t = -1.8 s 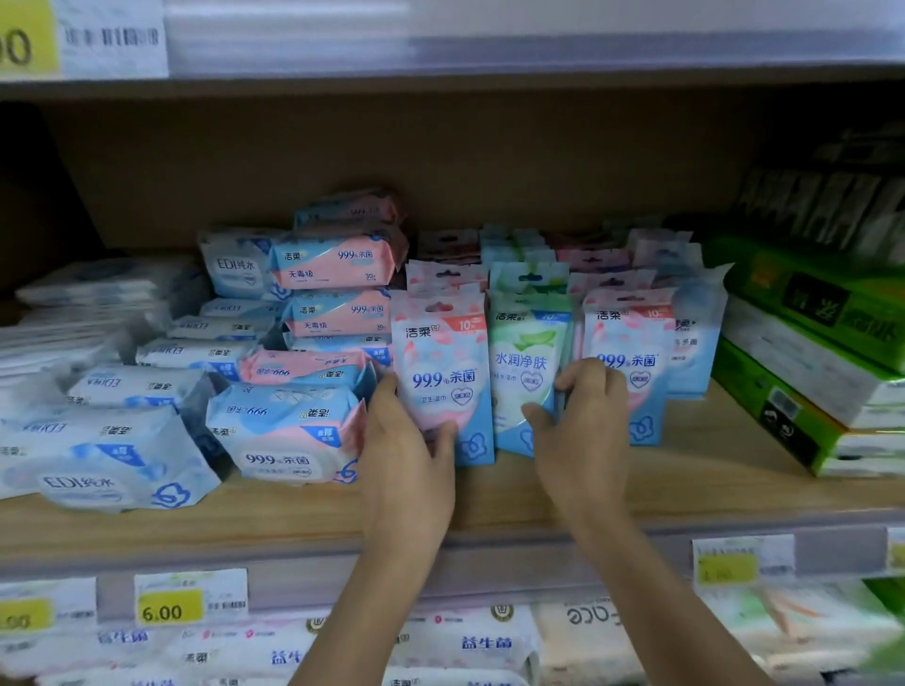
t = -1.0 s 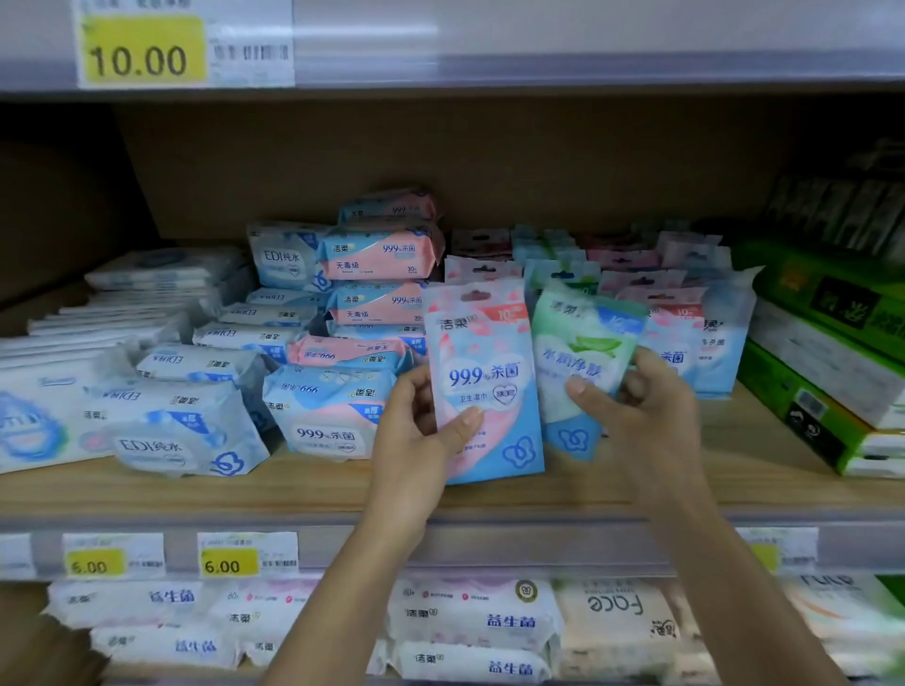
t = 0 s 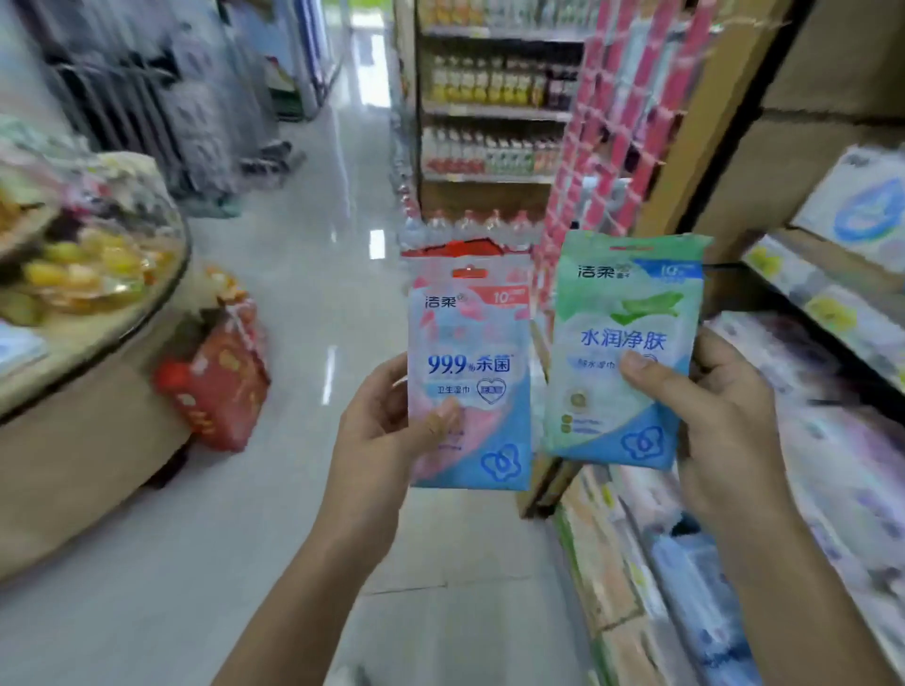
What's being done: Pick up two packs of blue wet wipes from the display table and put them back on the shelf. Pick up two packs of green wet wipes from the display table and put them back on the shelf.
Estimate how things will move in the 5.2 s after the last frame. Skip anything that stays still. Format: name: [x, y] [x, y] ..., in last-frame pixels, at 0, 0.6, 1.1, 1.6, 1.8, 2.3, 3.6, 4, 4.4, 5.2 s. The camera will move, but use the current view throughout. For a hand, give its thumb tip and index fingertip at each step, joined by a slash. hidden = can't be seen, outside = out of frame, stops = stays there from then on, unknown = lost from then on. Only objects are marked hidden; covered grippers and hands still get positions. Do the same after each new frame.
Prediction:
pink and blue 99.9% wet wipes pack: [470, 371] outside outside outside outside outside outside stops
green aloe wet wipes pack: [622, 349] outside outside outside outside outside outside stops
white Lotion tissue pack: hidden outside outside outside outside outside outside outside [28, 387] [12, 340]
left hand: [472, 416]/[444, 360] outside outside outside outside outside outside outside outside outside
right hand: [631, 366]/[632, 331] outside outside outside outside outside outside outside [13, 340]/[45, 336] [19, 285]/[26, 286]

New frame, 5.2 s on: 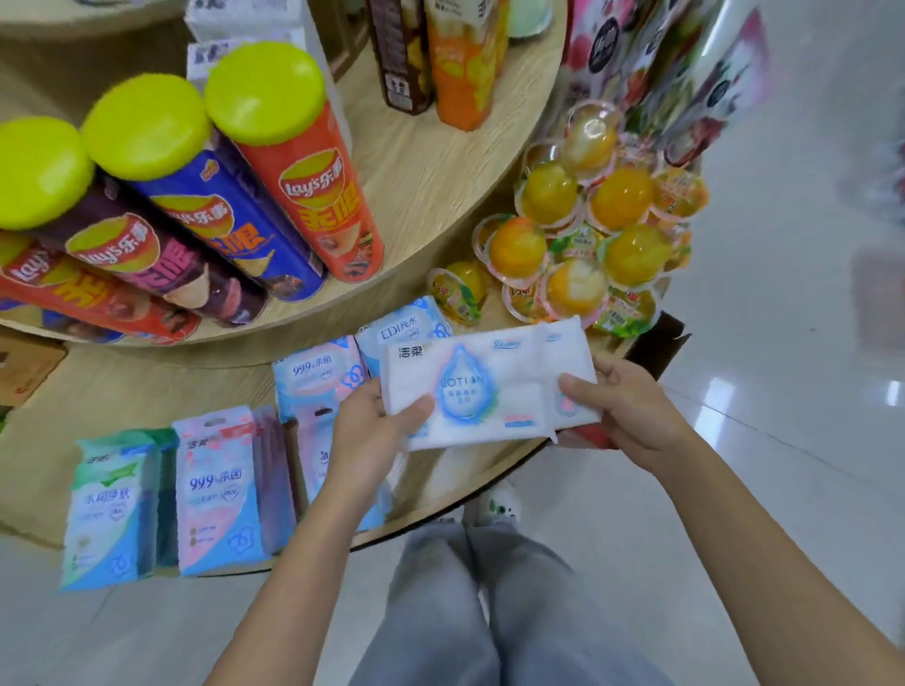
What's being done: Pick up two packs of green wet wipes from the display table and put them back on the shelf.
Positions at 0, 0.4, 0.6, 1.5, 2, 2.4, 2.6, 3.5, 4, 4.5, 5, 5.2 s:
white Lotion tissue pack: [465, 388] [732, 373] outside hidden hidden hidden hidden hidden hidden hidden hidden hidden
white Lotion tissue pack: [568, 373] outside outside hidden hidden hidden hidden hidden hidden hidden hidden hidden
left hand: [428, 401]/[422, 381] [765, 426]/[769, 377] outside unknown
right hand: [555, 383]/[549, 361] outside outside unknown

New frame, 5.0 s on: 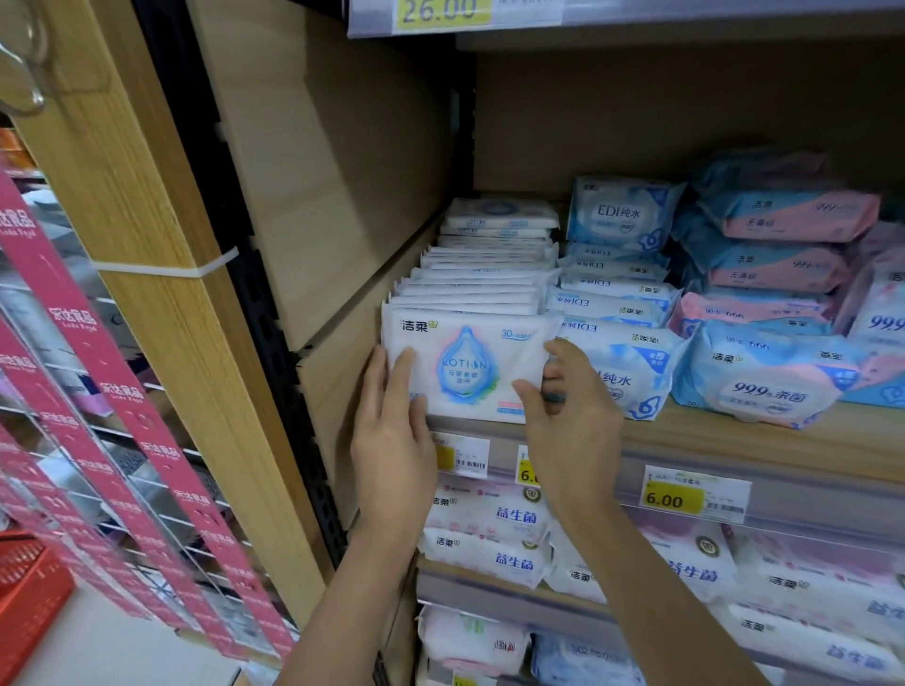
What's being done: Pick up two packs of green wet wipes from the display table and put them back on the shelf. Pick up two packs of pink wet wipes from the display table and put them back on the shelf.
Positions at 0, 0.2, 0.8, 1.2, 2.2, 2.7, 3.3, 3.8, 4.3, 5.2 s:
left hand: [413, 395]/[407, 352] [420, 389]/[413, 336] [436, 434]/[449, 412] outside unknown
right hand: [523, 380]/[548, 343] [517, 377]/[536, 339] [527, 418]/[525, 406] outside unknown

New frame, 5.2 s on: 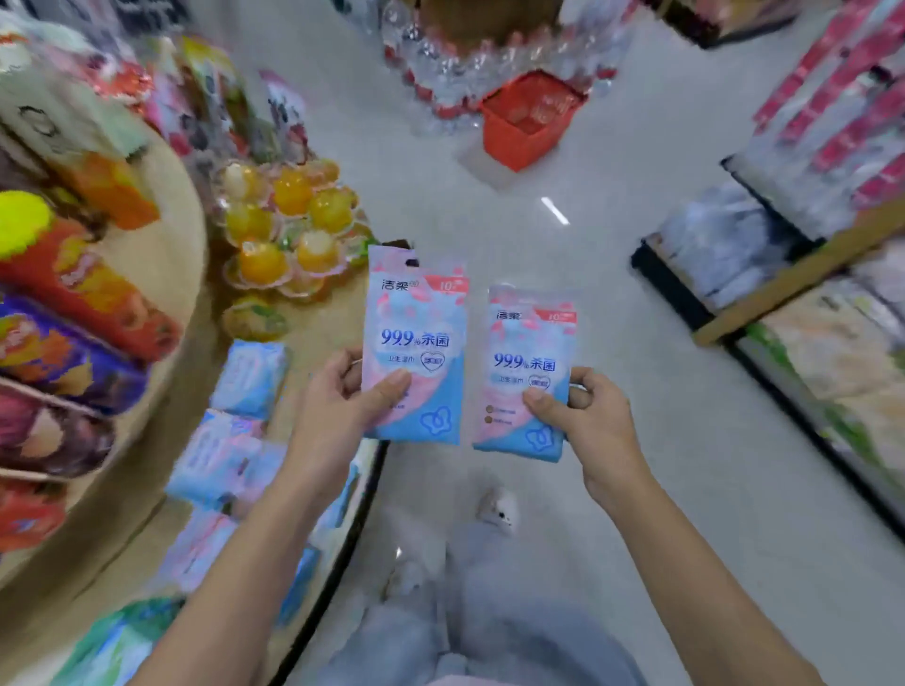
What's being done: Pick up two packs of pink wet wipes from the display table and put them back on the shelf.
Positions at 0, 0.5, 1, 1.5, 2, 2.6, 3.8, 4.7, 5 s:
pink and blue 99.9% wet wipes pack: [414, 345] outside outside outside outside outside hidden hidden hidden
pink and blue 99.9% wet wipes pack: [526, 373] outside outside outside outside outside outside hidden hidden
left hand: [409, 379]/[399, 356] outside outside outside outside outside outside outside outside
right hand: [525, 396]/[545, 384] outside outside outside outside outside outside outside outside

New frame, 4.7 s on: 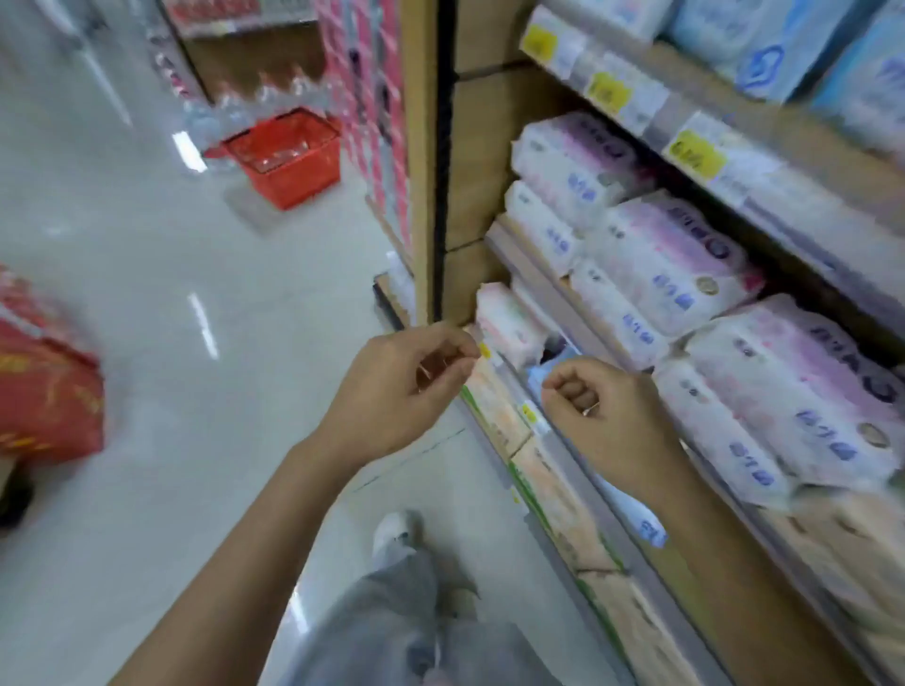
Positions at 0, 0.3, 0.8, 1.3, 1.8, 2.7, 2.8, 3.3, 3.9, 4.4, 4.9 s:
left hand: [445, 376]/[453, 375] [36, 640]/[55, 619] outside outside outside outside outside outside outside outside outside
right hand: [519, 400]/[518, 404] [96, 488]/[79, 488] outside outside outside outside outside outside outside outside outside

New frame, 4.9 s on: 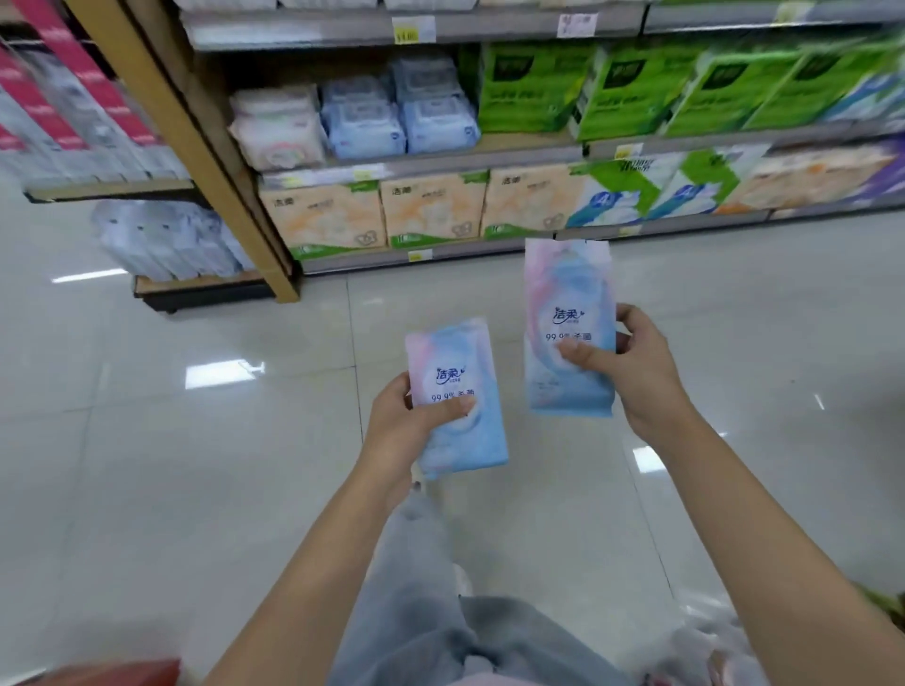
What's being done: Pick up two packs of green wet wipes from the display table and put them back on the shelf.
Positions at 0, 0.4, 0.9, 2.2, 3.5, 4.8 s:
pale blue wet wipes pack: [568, 327] [629, 139] outside outside hidden hidden
pale blue wet wipes pack: [457, 396] [520, 94] outside outside outside hidden
left hand: [474, 405]/[452, 381] [530, 119]/[518, 100] outside outside outside outside
right hand: [559, 349]/[587, 318] [618, 148]/[646, 133] outside outside outside outside

